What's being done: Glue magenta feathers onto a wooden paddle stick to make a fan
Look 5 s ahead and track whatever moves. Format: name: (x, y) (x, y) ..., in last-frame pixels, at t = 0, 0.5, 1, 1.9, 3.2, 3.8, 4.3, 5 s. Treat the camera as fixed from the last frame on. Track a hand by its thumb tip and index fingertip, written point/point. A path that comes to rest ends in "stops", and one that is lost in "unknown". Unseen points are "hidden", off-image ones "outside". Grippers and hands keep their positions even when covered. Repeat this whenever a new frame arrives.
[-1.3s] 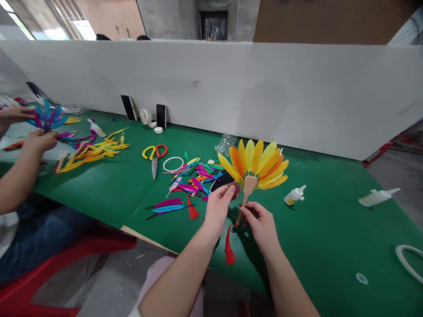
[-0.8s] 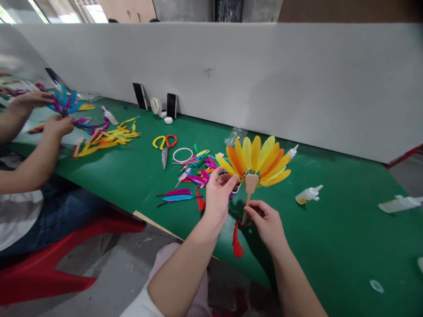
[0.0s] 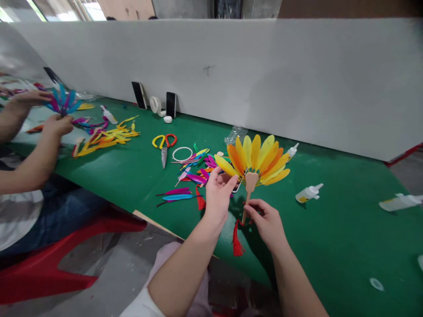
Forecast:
left hand: (238, 176)/(227, 165) (239, 177)/(228, 165) (232, 173)/(221, 164) (239, 176)/(229, 168) (254, 187)/(245, 176) (246, 181)/(244, 181) (245, 180)/(241, 180) (245, 181)/(241, 181)

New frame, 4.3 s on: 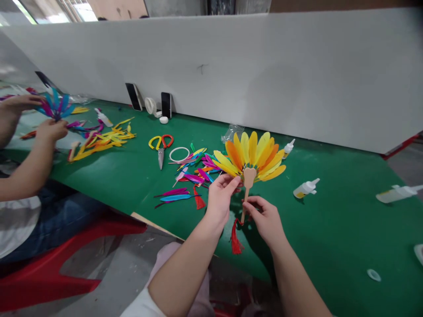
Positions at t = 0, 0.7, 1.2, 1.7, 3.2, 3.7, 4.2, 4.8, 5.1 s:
yellow and orange feather fan: (250, 170) (250, 171) (250, 171) (248, 171) (265, 172) (270, 171) stops
left hand: (240, 178)/(237, 178) (240, 179)/(237, 179) (240, 178)/(237, 178) (238, 177)/(237, 176) (240, 177)/(226, 168) (244, 180)/(231, 167) (246, 181)/(235, 168) (248, 182)/(237, 169) (248, 183)/(238, 170)
right hand: (245, 203)/(242, 202) (244, 202)/(242, 202) (245, 203)/(242, 202) (243, 203)/(241, 204) (258, 192)/(256, 194) (265, 185)/(265, 190) (267, 183)/(267, 188) (263, 189)/(268, 198) (264, 187)/(267, 194)

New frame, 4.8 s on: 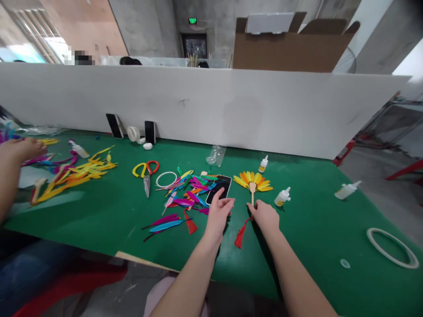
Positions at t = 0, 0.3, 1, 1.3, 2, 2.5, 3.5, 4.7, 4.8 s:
yellow and orange feather fan: (252, 187) (251, 185) (255, 182) (270, 169) (329, 189) (308, 194) stops
left hand: (234, 200)/(224, 189) (234, 200)/(225, 190) (233, 200)/(224, 189) (234, 200)/(224, 189) (237, 202)/(227, 190) (237, 202)/(228, 191) (236, 203)/(234, 194) (228, 203)/(233, 215) (208, 199)/(211, 202)
right hand: (249, 203)/(255, 211) (249, 202)/(253, 207) (253, 201)/(256, 205) (270, 199)/(274, 208) (332, 213)/(326, 219) (312, 209)/(313, 219) (320, 241)/(326, 252) (246, 213)/(243, 216) (246, 213)/(243, 222)

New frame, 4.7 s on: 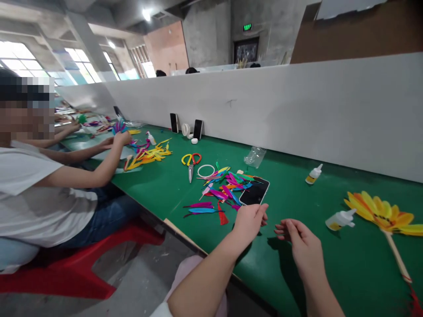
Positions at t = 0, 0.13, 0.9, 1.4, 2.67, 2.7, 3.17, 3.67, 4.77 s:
wooden paddle stick with red tassel: hidden hidden hidden hidden hidden hidden (230, 167) (233, 163) (294, 210)
left hand: (265, 204)/(268, 218) (243, 195)/(245, 199) (228, 184)/(223, 184) (228, 187)/(224, 187) (224, 182)/(222, 181) (223, 181)/(221, 181) (221, 174)/(223, 170) (225, 173)/(228, 169) (234, 226)/(231, 212)
right hand: (286, 221)/(281, 223) (286, 220)/(281, 229) (276, 222)/(274, 235) (275, 222)/(273, 236) (277, 222)/(275, 236) (277, 222)/(276, 237) (277, 223)/(274, 236) (276, 223)/(274, 237) (284, 218)/(286, 220)

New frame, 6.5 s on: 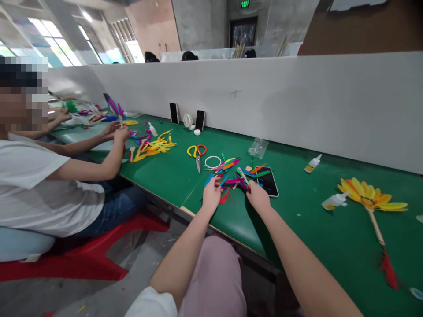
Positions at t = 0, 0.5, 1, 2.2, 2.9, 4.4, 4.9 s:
wooden paddle stick with red tassel: (244, 177) (258, 177) (276, 186) (280, 202) (237, 198) (274, 222) (272, 220)
magenta feather: hidden (246, 186) (256, 181) (292, 195) (292, 195) (297, 190) (294, 189)
left hand: (219, 187)/(221, 179) (235, 186)/(238, 181) (258, 183)/(253, 178) (283, 197)/(279, 194) (243, 183)/(247, 179) (286, 198)/(285, 200) (284, 197)/(283, 199)
right hand: (249, 191)/(248, 190) (248, 186)/(252, 186) (264, 190)/(265, 191) (266, 216)/(265, 212) (280, 244)/(266, 223) (295, 190)/(303, 188) (295, 187)/(296, 186)

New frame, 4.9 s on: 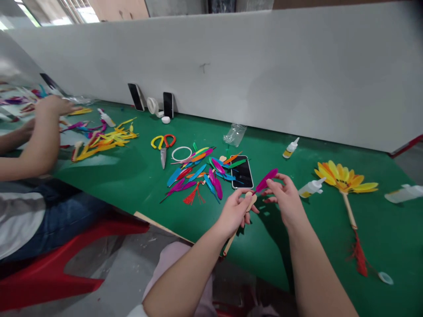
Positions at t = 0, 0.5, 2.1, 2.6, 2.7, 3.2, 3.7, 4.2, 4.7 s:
magenta feather: (266, 181) (268, 182) (267, 194) (266, 200) (267, 200) (262, 197) stops
white glue bottle with yellow label: (311, 188) (311, 188) hidden (290, 184) (291, 179) (306, 184) (325, 181) (309, 183) (289, 196)
left hand: (253, 193)/(255, 193) (253, 194)/(256, 195) (254, 202)/(252, 202) (253, 206)/(252, 204) (254, 207)/(251, 203) (247, 196)/(249, 190) (253, 196)/(256, 196) (249, 198)/(248, 197) (258, 202)/(262, 201)
right hand: (267, 179)/(270, 177) (258, 188)/(258, 190) unknown

